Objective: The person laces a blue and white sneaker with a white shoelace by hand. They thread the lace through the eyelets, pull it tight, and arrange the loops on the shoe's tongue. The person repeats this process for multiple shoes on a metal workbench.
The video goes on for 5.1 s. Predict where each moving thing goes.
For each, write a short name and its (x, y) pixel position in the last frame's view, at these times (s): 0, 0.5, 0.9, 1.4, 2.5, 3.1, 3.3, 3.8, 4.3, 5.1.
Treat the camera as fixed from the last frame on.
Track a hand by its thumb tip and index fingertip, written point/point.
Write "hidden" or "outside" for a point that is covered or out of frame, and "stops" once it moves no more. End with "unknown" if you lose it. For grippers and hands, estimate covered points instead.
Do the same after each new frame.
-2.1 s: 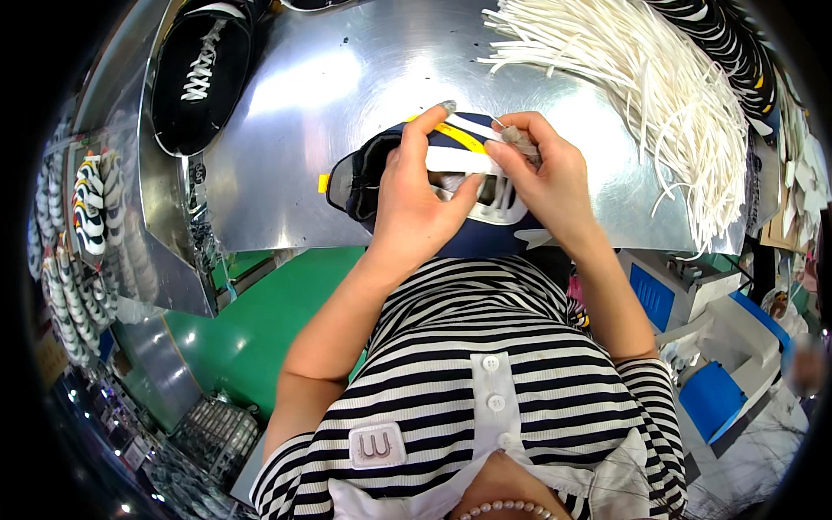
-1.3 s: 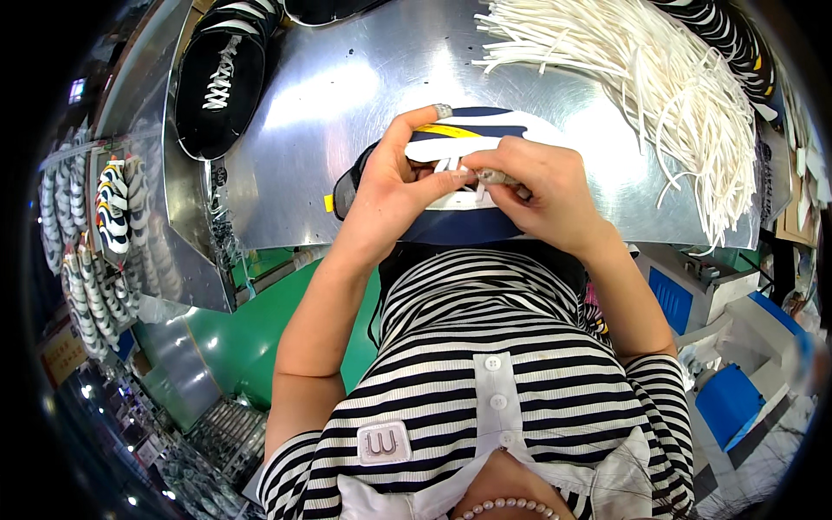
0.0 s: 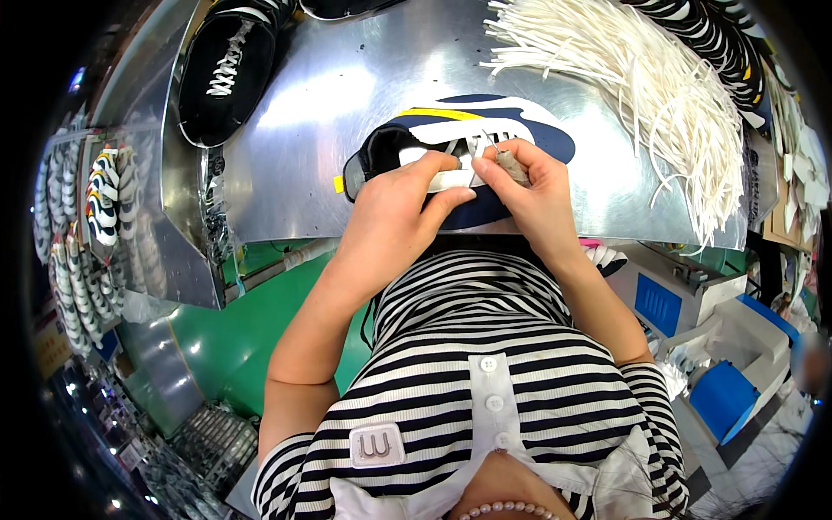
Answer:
navy and white sneaker upper: (458, 156) (459, 150) (457, 148) (461, 180) (466, 163) (197, 138) (212, 84) (228, 71) stops
navy and white sneaker upper: hidden hidden hidden hidden hidden hidden hidden outside outside (383, 9)
white shoelace: (478, 151) (487, 148) (483, 157) (495, 192) (491, 170) (240, 97) (206, 94) (221, 75) stops
small lacing awl: (508, 164) (522, 205) (511, 196) (527, 133) (524, 137) (546, 118) (549, 134) (533, 140) (581, 105) (659, 18)
stack of black-lined shoe uppers: hidden hidden hidden hidden outside outside outside outside outside (363, 37)
left hand: (465, 191)/(450, 173) (471, 191)/(451, 169) (475, 210)/(468, 184) (472, 231)/(462, 217) (445, 170)/(441, 146) (258, 104)/(235, 97) (270, 43)/(242, 46) outside (435, 46)/(421, 12) (457, 20)/outside
right hand: (478, 164)/(482, 166) (502, 203)/(509, 196) (490, 195)/(500, 193) (510, 136)/(512, 121) (506, 139)/(509, 140) (513, 119)/(515, 118) (528, 136)/(530, 131) (512, 136)/(514, 132) (557, 100)/(556, 93) (543, 20)/(548, 16)

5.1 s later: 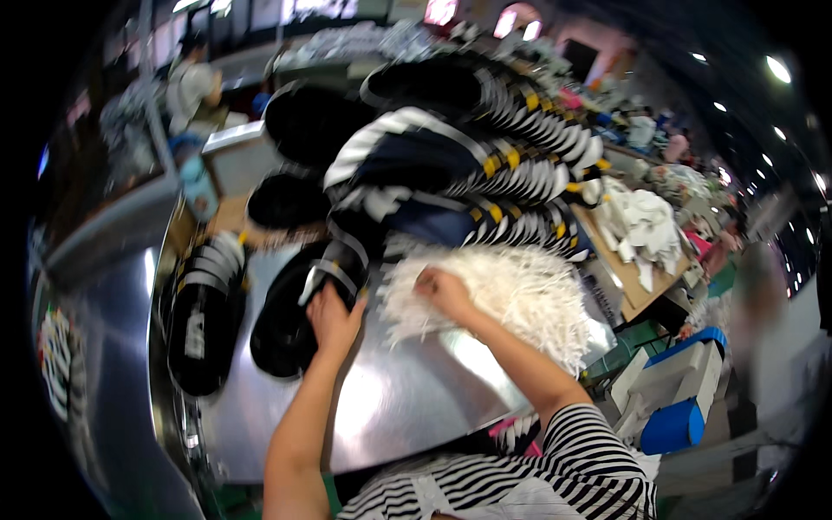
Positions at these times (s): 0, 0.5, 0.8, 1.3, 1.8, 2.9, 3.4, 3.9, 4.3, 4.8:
navy and white sneaker upper: (312, 296) (340, 323) (354, 412) (352, 417) (359, 391) (368, 407) (374, 432) (358, 401) (356, 393) (312, 346)
white shoelace: hidden (494, 302) (491, 407) (404, 429) (405, 400) (411, 413) (422, 442) (415, 434) (401, 424) (379, 373)
small lacing awl: (478, 307) (513, 241) (487, 344) (444, 368) (409, 386) (426, 406) (430, 381) (433, 358) (422, 397) (495, 465)
stack of black-lined shoe uppers: (299, 318) (318, 299) stops
left hand: (363, 304)/(328, 279) (326, 333)/(318, 307) (291, 429)/(305, 410) (352, 411)/(341, 412) (373, 391)/(387, 384) (387, 405)/(392, 399) (406, 422)/(403, 408) (382, 400)/(380, 400) (386, 415)/(380, 404) (335, 361)/(324, 348)
right hand: (418, 290)/(421, 284) (496, 252)/(480, 254) (487, 350)/(484, 355) (395, 387)/(397, 391) (394, 390)/(393, 395) (417, 406)/(416, 404) (412, 407)/(415, 398) (408, 372)/(415, 356) (403, 404)/(404, 402) (488, 469)/(489, 466)

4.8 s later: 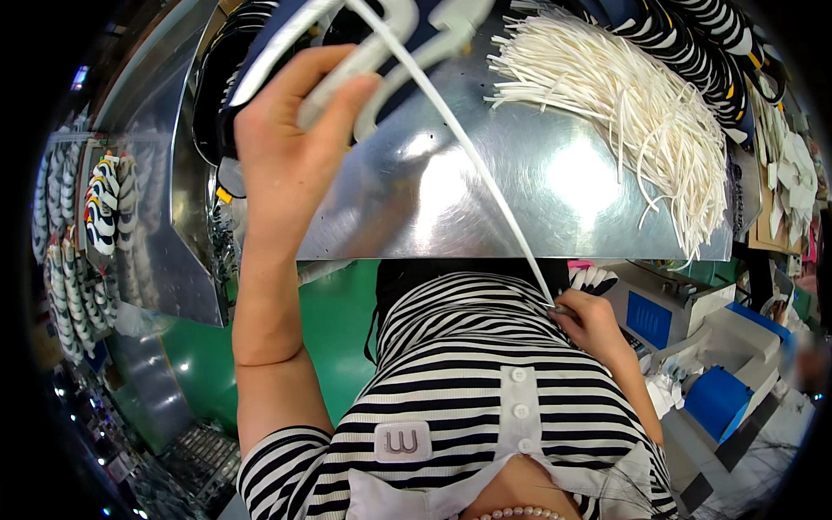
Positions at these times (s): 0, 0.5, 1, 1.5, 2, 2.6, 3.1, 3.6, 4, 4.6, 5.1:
navy and white sneaker upper: (345, 58) (423, 159) (426, 159) (430, 167) (417, 162) (417, 177) (428, 178) (441, 167) (458, 161) (464, 154) (461, 177)
white shoelace: (462, 139) (496, 173) (474, 138) (477, 146) (492, 193) (467, 232) (472, 220) (429, 184) (481, 157) (510, 175) (499, 190)
small lacing awl: (563, 312) (510, 147) (509, 181) (503, 187) (600, 164) (541, 155) (538, 161) (564, 164) (567, 151) (542, 149) (522, 155)
left hand: (378, 81)/(367, 64) (451, 179)/(443, 156) (466, 158)/(442, 167) (460, 182)/(450, 167) (431, 209)/(449, 190) (462, 200)/(458, 207) (457, 185)/(458, 181) (306, 148)/(304, 145) (418, 198)/(419, 191) (457, 164)/(441, 149) (494, 139)/(490, 169)
right hand: (553, 314)/(556, 310) (485, 150)/(484, 135) (492, 177)/(495, 170) (488, 187)/(494, 183) (571, 168)/(574, 159) (499, 159)/(524, 148) (504, 163)/(519, 162) (531, 162)/(541, 157) (550, 149)/(559, 151) (515, 151)/(510, 140) (499, 158)/(510, 133)

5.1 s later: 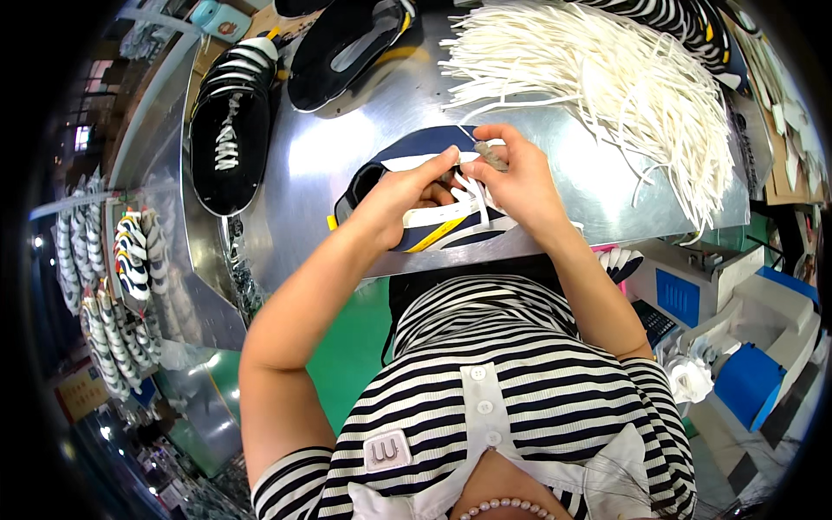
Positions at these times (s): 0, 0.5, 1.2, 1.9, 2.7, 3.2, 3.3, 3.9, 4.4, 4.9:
white shoelace: (473, 195) (473, 207) (471, 209) (331, 204) (467, 175) (465, 198) (466, 195) (459, 186) stops
small lacing awl: (490, 155) (514, 188) hidden hidden (487, 143) (499, 222) (494, 216) (495, 173) (489, 199) (490, 190)
left hand: (452, 148)/(460, 176) (455, 179)/(448, 174) (446, 183)/(443, 214) (152, 335)/(140, 267) (425, 211)/(415, 190) (429, 207)/(425, 203) (435, 207)/(431, 205) (450, 222)/(435, 201) (454, 219)/(442, 209) (453, 227)/(439, 206)
right hand: (466, 163)/(474, 135) (490, 186)/(493, 175) (498, 163)/(497, 160) (466, 138)/(475, 130) (451, 159)/(453, 119) (469, 227)/(474, 225) (465, 218)/(474, 213) (462, 174)/(469, 174) (454, 197)/(459, 194) (460, 195)/(458, 195)

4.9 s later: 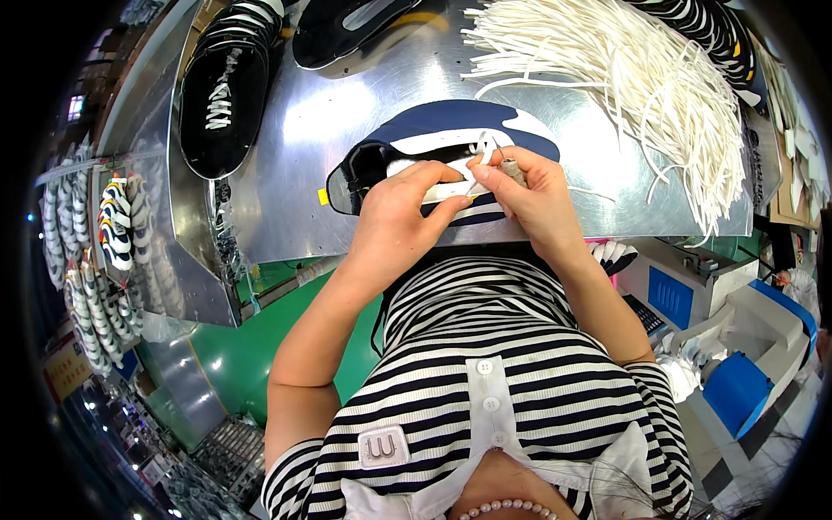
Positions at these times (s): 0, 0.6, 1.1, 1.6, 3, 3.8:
navy and white sneaker upper: (445, 160) (447, 160) (446, 174) (440, 176) (433, 183) (437, 171)
white shoelace: (481, 159) (491, 167) (493, 191) (494, 196) (454, 212) hidden
small lacing awl: (511, 169) (520, 216) (563, 198) (533, 126) (451, 185) hidden
left hand: (466, 204)/(453, 180) (474, 209)/(461, 187) (468, 225)/(454, 208) (465, 233)/(455, 218) (436, 197)/(409, 168) (438, 196)/(439, 168)
right hand: (478, 170)/(475, 170) (504, 213)/(511, 212) (545, 201)/(544, 189) (489, 135)/(478, 109) (461, 194)/(473, 189) (453, 192)/(461, 178)

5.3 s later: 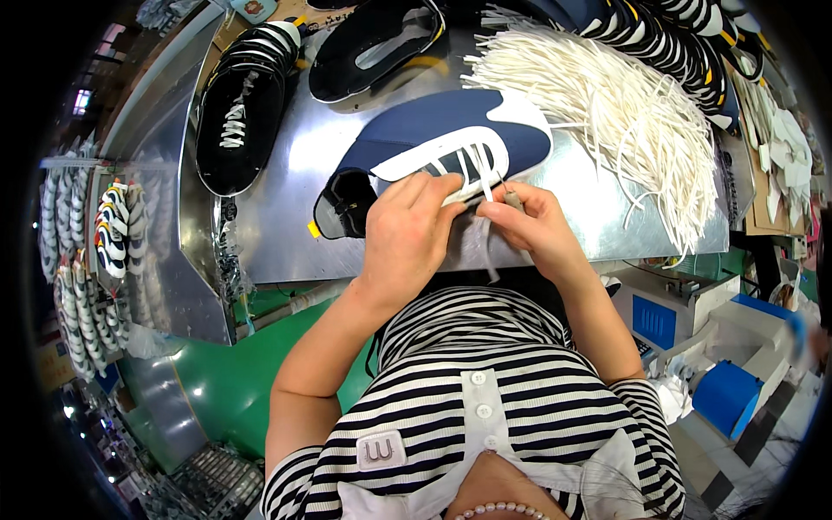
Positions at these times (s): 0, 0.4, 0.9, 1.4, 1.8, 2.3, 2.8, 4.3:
navy and white sneaker upper: (435, 159) (429, 139) (444, 170) (444, 170) (446, 169) (438, 175) (432, 183) (427, 195)
white shoelace: (478, 175) (480, 173) (484, 167) (489, 165) (488, 162) (476, 177) (473, 217) (474, 208)
small lacing awl: (512, 199) (518, 189) (526, 178) (520, 174) (522, 214) (536, 212) (553, 210) (494, 171)
left hand: (458, 206)/(454, 184) (448, 190)/(444, 167) (465, 195)/(459, 177) (476, 197)/(455, 185) (477, 197)/(456, 188) (467, 218)/(462, 208) (459, 230)/(458, 222) (456, 194)/(431, 169)
right hand: (484, 206)/(474, 206) (490, 255)/(474, 259) (491, 175)/(487, 165) (502, 173)/(510, 159) (503, 208)/(507, 206) (477, 200)/(483, 207) (527, 212)/(518, 189) (472, 176)/(478, 167)

